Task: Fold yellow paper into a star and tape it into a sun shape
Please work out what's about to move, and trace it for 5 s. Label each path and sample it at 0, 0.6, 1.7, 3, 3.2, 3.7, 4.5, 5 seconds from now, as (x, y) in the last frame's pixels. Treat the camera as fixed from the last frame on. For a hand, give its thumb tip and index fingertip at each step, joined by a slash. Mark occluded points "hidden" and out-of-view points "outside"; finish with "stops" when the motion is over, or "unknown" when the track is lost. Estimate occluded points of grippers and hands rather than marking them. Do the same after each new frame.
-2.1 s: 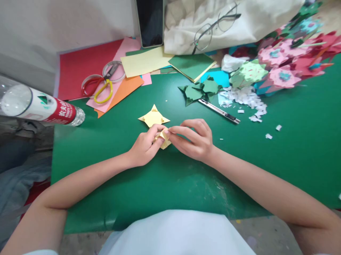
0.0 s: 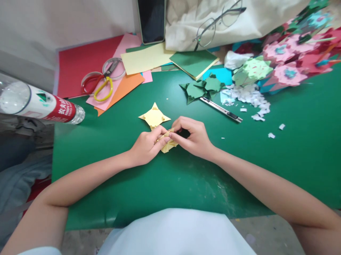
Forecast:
left hand: (170, 137)/(166, 139) (171, 137)/(164, 145) (166, 134)/(166, 132) (162, 133)/(164, 132) (161, 133)/(164, 133) (163, 134)/(165, 134) (162, 134)/(163, 134) (165, 134)/(161, 136)
right hand: (166, 134)/(175, 136) (170, 134)/(173, 138) (169, 139)/(173, 141) (167, 136)/(170, 135) (167, 136)/(171, 138) (166, 139)/(167, 130) (165, 139)/(166, 133) (168, 136)/(173, 138)

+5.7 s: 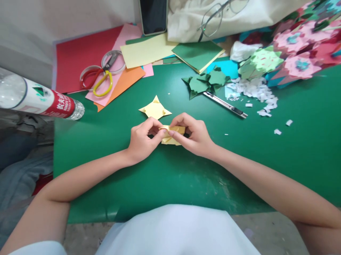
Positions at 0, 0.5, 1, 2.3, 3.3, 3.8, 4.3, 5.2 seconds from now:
yellow origami paper, partly folded: (172, 135) (173, 136) (176, 141) (180, 143) (177, 141) (177, 140) (176, 140) (175, 142)
left hand: (166, 129)/(161, 131) (167, 132)/(166, 129) (173, 137)/(165, 135) (172, 139)/(167, 141) (170, 130)/(169, 133) (168, 127)/(165, 131) (166, 127)/(164, 133) (170, 133)/(166, 135)
right hand: (168, 132)/(173, 130) (167, 131)/(172, 136) (170, 136)/(178, 141) (172, 140)/(179, 144) (171, 135)/(179, 140) (172, 135)/(178, 139) (171, 136)/(179, 140) (169, 137)/(173, 141)

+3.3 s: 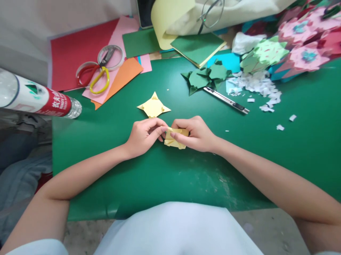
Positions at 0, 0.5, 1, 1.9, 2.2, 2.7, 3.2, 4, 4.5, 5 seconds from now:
yellow origami paper, partly folded: (176, 138) (176, 137) (175, 137) (174, 139) (175, 139) (176, 139) (178, 144) (182, 146) stops
left hand: (169, 127)/(168, 130) (167, 124)/(164, 128) (164, 124)/(163, 130) (169, 130)/(165, 132) (170, 131)/(166, 133) (169, 133)/(165, 132) (174, 136)/(167, 142) (178, 142)/(166, 144) (171, 134)/(163, 143) (168, 131)/(162, 139)
right hand: (170, 133)/(178, 138) (171, 132)/(178, 137) (170, 133)/(178, 137) (168, 134)/(173, 139) (168, 134)/(175, 138) (170, 134)/(176, 140) (170, 140)/(176, 144) (173, 143)/(181, 146) (173, 140)/(183, 144) (174, 139)/(182, 145)

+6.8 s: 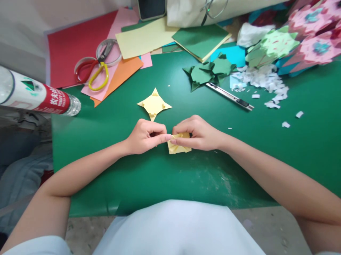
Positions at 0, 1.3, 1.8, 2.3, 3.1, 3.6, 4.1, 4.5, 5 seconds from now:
yellow origami paper, partly folded: (179, 143) (175, 130) (174, 134) (169, 130) (168, 129) (170, 129) (172, 128) (171, 128) (167, 128)
left hand: (177, 139)/(159, 144) (162, 121)/(156, 133) (174, 135)/(168, 135) (167, 130)/(164, 135) (170, 130)/(169, 119) (170, 130)/(169, 125) (171, 131)/(165, 123) (172, 133)/(164, 124) (166, 131)/(164, 121)
right hand: (169, 142)/(181, 144) (180, 124)/(189, 133) (175, 130)/(186, 135) (172, 134)/(175, 120) (174, 125)/(173, 124) (177, 125)/(175, 126) (175, 123)/(176, 125) (174, 125)/(176, 126) (173, 127)/(174, 129)

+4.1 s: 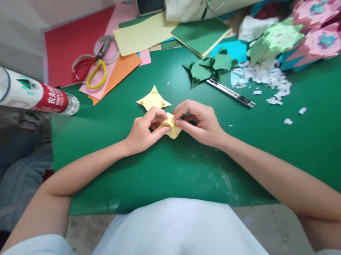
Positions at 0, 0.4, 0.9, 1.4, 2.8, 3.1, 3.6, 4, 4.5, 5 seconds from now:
yellow origami paper, partly folded: (171, 126) (170, 126) (167, 127) (166, 126) (170, 132) (171, 131) (169, 131) (169, 133) (170, 133) (169, 126)
left hand: (170, 129)/(165, 121) (172, 131)/(163, 122) (165, 129)/(163, 119) (165, 126)/(168, 120) (171, 130)/(166, 129) (171, 130)/(166, 130) (169, 129)/(165, 131) (168, 129)/(163, 131) (170, 129)/(165, 132) (168, 119)/(165, 126)
right hand: (175, 121)/(176, 122) (174, 123)/(176, 124) (172, 125)/(173, 127) (172, 125)/(166, 123) (169, 122)/(170, 122) (170, 121)/(171, 124) (169, 121)/(174, 126) (166, 127)/(172, 127) (171, 121)/(173, 127) (167, 127)/(177, 128)

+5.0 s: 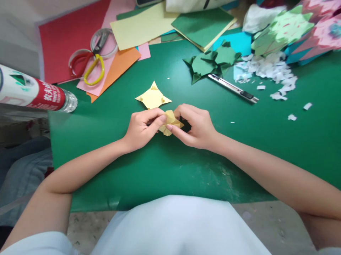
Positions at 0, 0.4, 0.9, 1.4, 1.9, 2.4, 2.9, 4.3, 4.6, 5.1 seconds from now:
yellow origami paper, partly folded: (169, 123) (169, 123) (171, 128) (169, 131) (169, 131) (167, 129) (168, 130) (173, 138) (172, 135) (173, 132)
left hand: (168, 116)/(165, 123) (168, 119)/(168, 114) (168, 123)/(169, 123) (167, 122)/(168, 123) (165, 120)/(166, 121) (165, 119)/(164, 121) (165, 121)/(168, 122) (175, 128)/(166, 128) (174, 127)/(165, 127) (169, 124)/(164, 125)
right hand: (168, 124)/(178, 125) (168, 124)/(178, 128) (168, 128)/(178, 131) (166, 128)/(171, 120) (164, 129)/(171, 119) (164, 128)/(169, 123) (164, 128)/(164, 121) (171, 136)/(174, 133) (170, 135)/(174, 134) (168, 128)/(182, 131)

